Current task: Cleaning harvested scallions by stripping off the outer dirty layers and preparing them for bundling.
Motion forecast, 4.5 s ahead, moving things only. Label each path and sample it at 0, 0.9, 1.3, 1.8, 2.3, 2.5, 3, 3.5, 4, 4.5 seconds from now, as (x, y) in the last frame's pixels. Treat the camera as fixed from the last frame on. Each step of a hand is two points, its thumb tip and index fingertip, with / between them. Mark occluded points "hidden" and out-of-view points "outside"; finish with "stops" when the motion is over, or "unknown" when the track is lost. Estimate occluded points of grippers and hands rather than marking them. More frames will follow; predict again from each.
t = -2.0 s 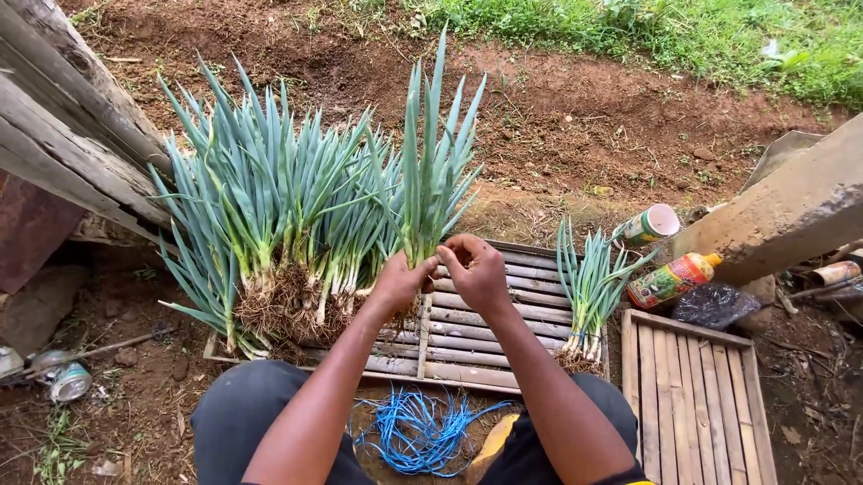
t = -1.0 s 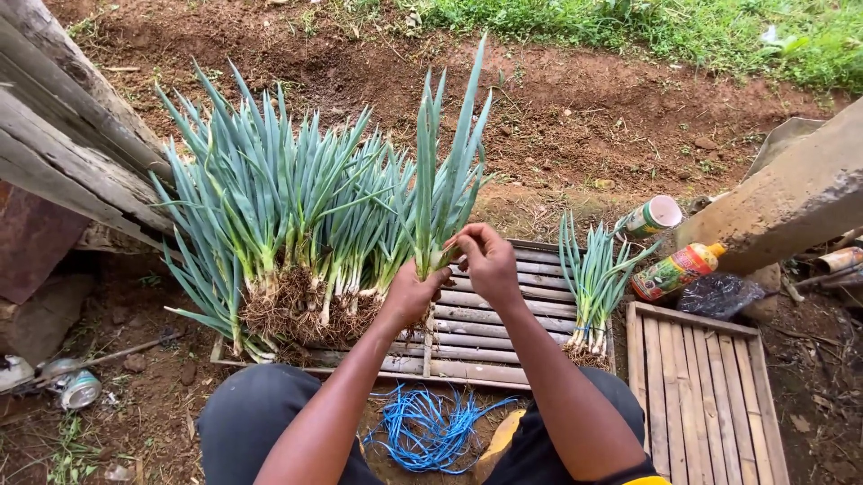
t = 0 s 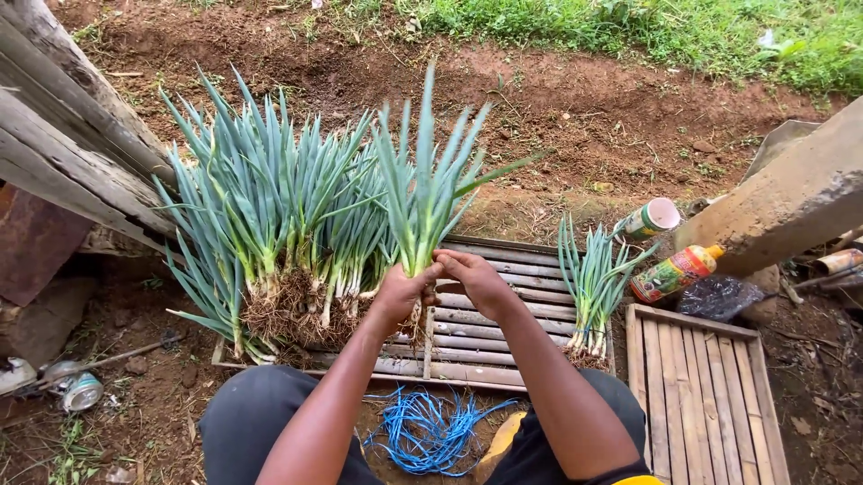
small bunch of scallions: (419, 218) (408, 210) (376, 200) (377, 197) (384, 196) (389, 197) (342, 194) (331, 185) (300, 179) (289, 178)
left hand: (444, 262)/(433, 272) (430, 253)/(429, 256) (410, 239)/(414, 237) (399, 232)/(409, 243) (413, 250)/(412, 241) (430, 250)/(420, 241) (380, 225)/(389, 244) (368, 210)/(385, 229) (340, 204)/(359, 225) (334, 199)/(355, 228)
right hand: (441, 256)/(430, 252) (438, 258)/(431, 245) (427, 281)/(424, 269) (448, 249)/(443, 242) (418, 271)/(419, 256) (418, 275)/(417, 270) (422, 276)/(411, 269) (433, 260)/(400, 266) (400, 298)/(403, 302) (403, 356)/(398, 359)

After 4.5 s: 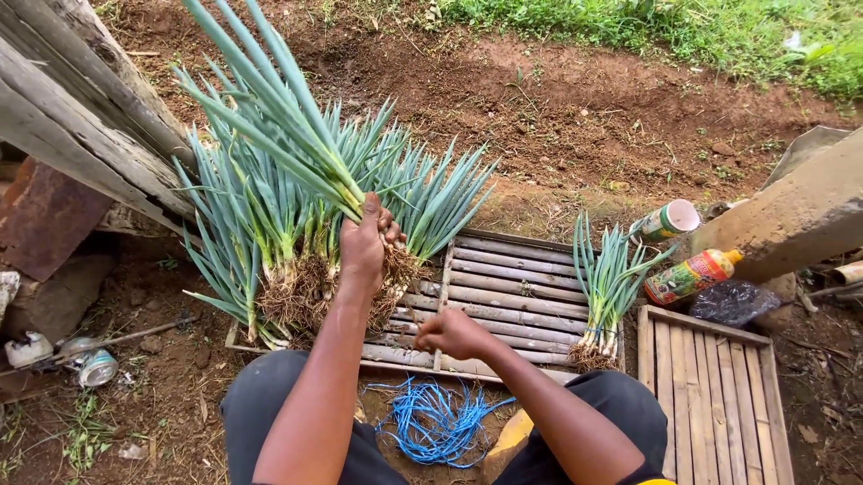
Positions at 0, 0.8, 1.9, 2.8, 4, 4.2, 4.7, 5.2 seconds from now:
small bunch of scallions: (321, 162) (369, 164) (344, 173) (333, 185) (308, 165) (315, 154) (396, 174) (447, 182)
left hand: (364, 185)/(383, 215) (406, 195)/(433, 216) (386, 198)/(405, 222) (371, 194)/(387, 209) (360, 190)/(372, 202) (373, 190)/(383, 194) (429, 218)/(432, 226) (466, 243)/(463, 235)
right hand: (421, 344)/(416, 347) (445, 288)/(437, 259) (501, 235)/(501, 234) (428, 289)/(430, 266) (421, 354)/(405, 357) (430, 398)/(433, 409) (499, 247)/(502, 226) (436, 282)/(444, 251)

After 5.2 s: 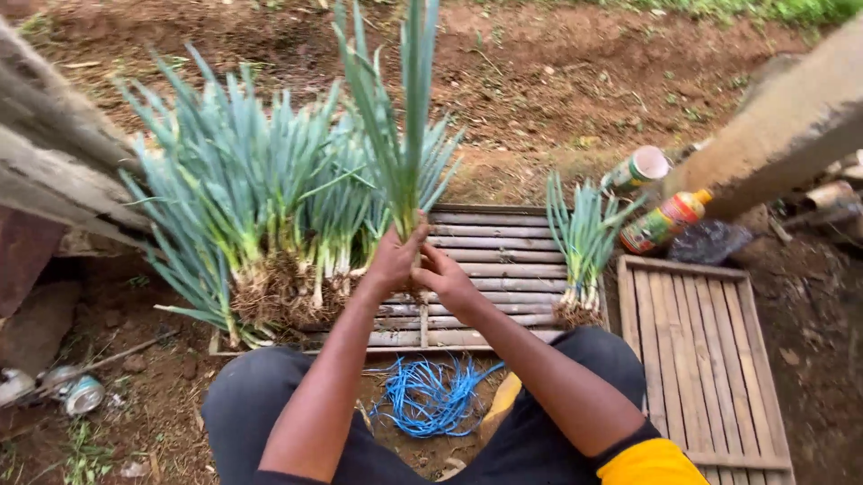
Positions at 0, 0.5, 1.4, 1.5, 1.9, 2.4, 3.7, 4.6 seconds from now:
small bunch of scallions: (401, 168) (429, 180) (373, 189) (374, 189) (361, 177) (353, 170) (390, 183) (417, 176)
piece of blue twine: hidden hidden hidden hidden hidden (390, 348) (465, 238) (444, 252)
left hand: (426, 228)/(425, 220) (455, 243)/(440, 231) (397, 207)/(399, 218) (402, 205)/(396, 215) (386, 201)/(391, 224) (379, 200)/(386, 225) (429, 225)/(440, 250) (440, 225)/(427, 261)
right hand: (403, 271)/(410, 238) (432, 261)/(420, 251) (445, 294)/(445, 280) (430, 309)/(425, 301) (393, 367)/(385, 356) (384, 325)/(380, 339) (480, 252)/(468, 249) (453, 259)/(444, 256)

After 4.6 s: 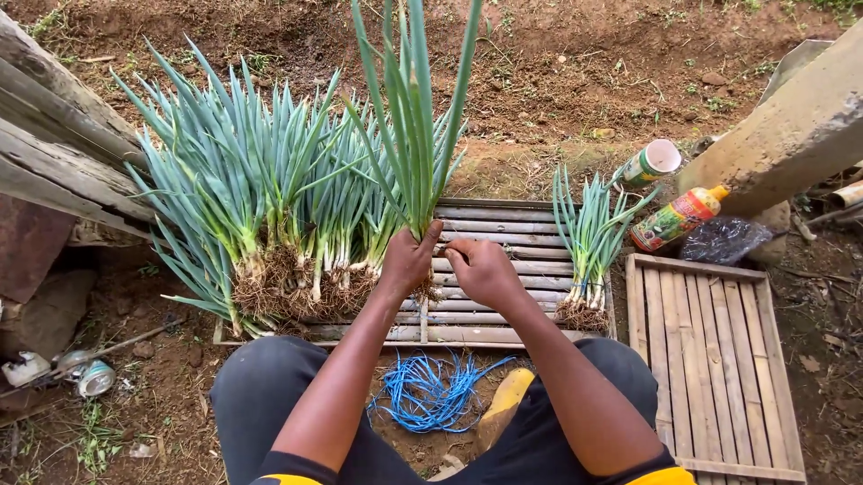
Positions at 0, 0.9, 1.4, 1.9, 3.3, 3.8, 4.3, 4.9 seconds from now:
small bunch of scallions: (417, 168) (421, 176) (411, 171) (386, 163) (403, 176) (410, 173) (418, 173) (406, 169)
piece of blue twine: (442, 247) hidden hidden (441, 239) (452, 258) (451, 240) (446, 238) (486, 227)
left hand: (439, 219)/(426, 255) (442, 220)/(430, 260) (428, 211)/(433, 250) (420, 197)/(432, 228) (437, 208)/(440, 236) (436, 205)/(438, 230) (447, 201)/(443, 227) (436, 206)/(437, 230)
right hand: (451, 254)/(442, 251) (442, 262)/(438, 265) (443, 262)/(441, 264) (445, 257)/(437, 256) (492, 223)/(493, 223) (451, 255)/(441, 245) (450, 241)/(445, 233) (450, 235)/(448, 234)

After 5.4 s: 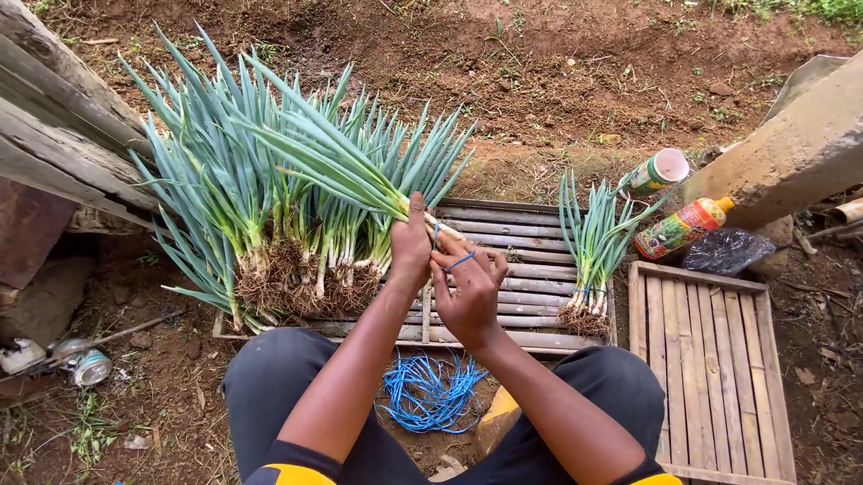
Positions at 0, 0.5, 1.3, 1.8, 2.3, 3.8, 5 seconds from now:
small bunch of scallions: (359, 178) (378, 192) (440, 185) (411, 179) (425, 187) (437, 190) (439, 264)
piece of blue twine: (448, 256) (479, 277) (477, 245) (495, 234) (471, 240) (471, 252) hidden
left hand: (419, 197)/(428, 213) (436, 192)/(447, 213) (470, 214)/(465, 236) (467, 215)/(462, 242) (457, 219)/(461, 241) (457, 245)/(448, 247) (444, 300)/(435, 305)
right hand: (430, 258)/(430, 256) (467, 269)/(471, 266) (473, 250)/(478, 248) (483, 238)/(481, 242) (459, 247)/(458, 257) (465, 246)/(458, 249) (444, 297)/(445, 301)

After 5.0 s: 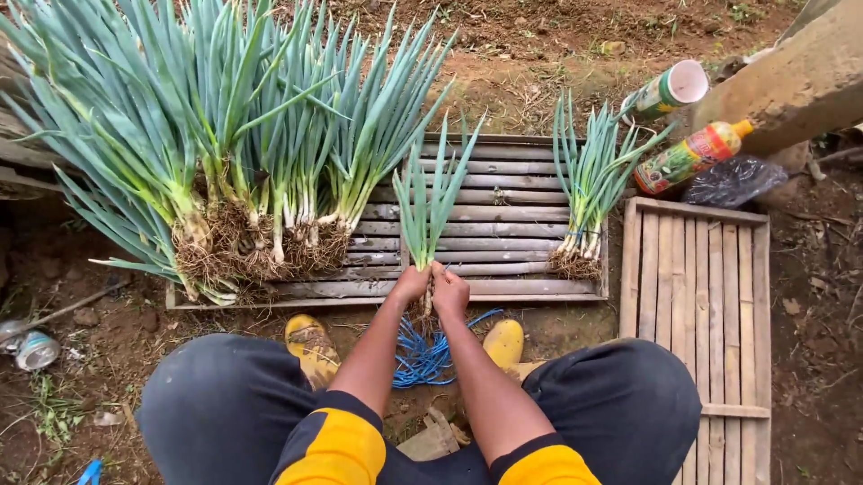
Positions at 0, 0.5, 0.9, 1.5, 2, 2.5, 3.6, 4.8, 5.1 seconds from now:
small bunch of scallions: (426, 226) (425, 225) (434, 219) (443, 215) (450, 206) (453, 201) (427, 206) stops
piece of blue twine: hidden hidden hidden (430, 253) (423, 252) (410, 245) (401, 264) (425, 260) (427, 264)
left hand: (433, 267)/(424, 271) (432, 258)/(421, 265) (425, 250)/(432, 256) (429, 255)/(418, 274) (406, 260)/(405, 262) (391, 251)/(391, 258) (408, 260)/(409, 262) (413, 274)/(412, 272) (409, 273)/(410, 268)
right hand: (432, 265)/(434, 268) (426, 274)/(433, 269) (424, 270)/(438, 253) (431, 261)/(437, 252) (429, 249)/(436, 242) (429, 237)/(437, 232) (415, 254)/(421, 246) (434, 260)/(430, 252) (430, 263)/(422, 249)

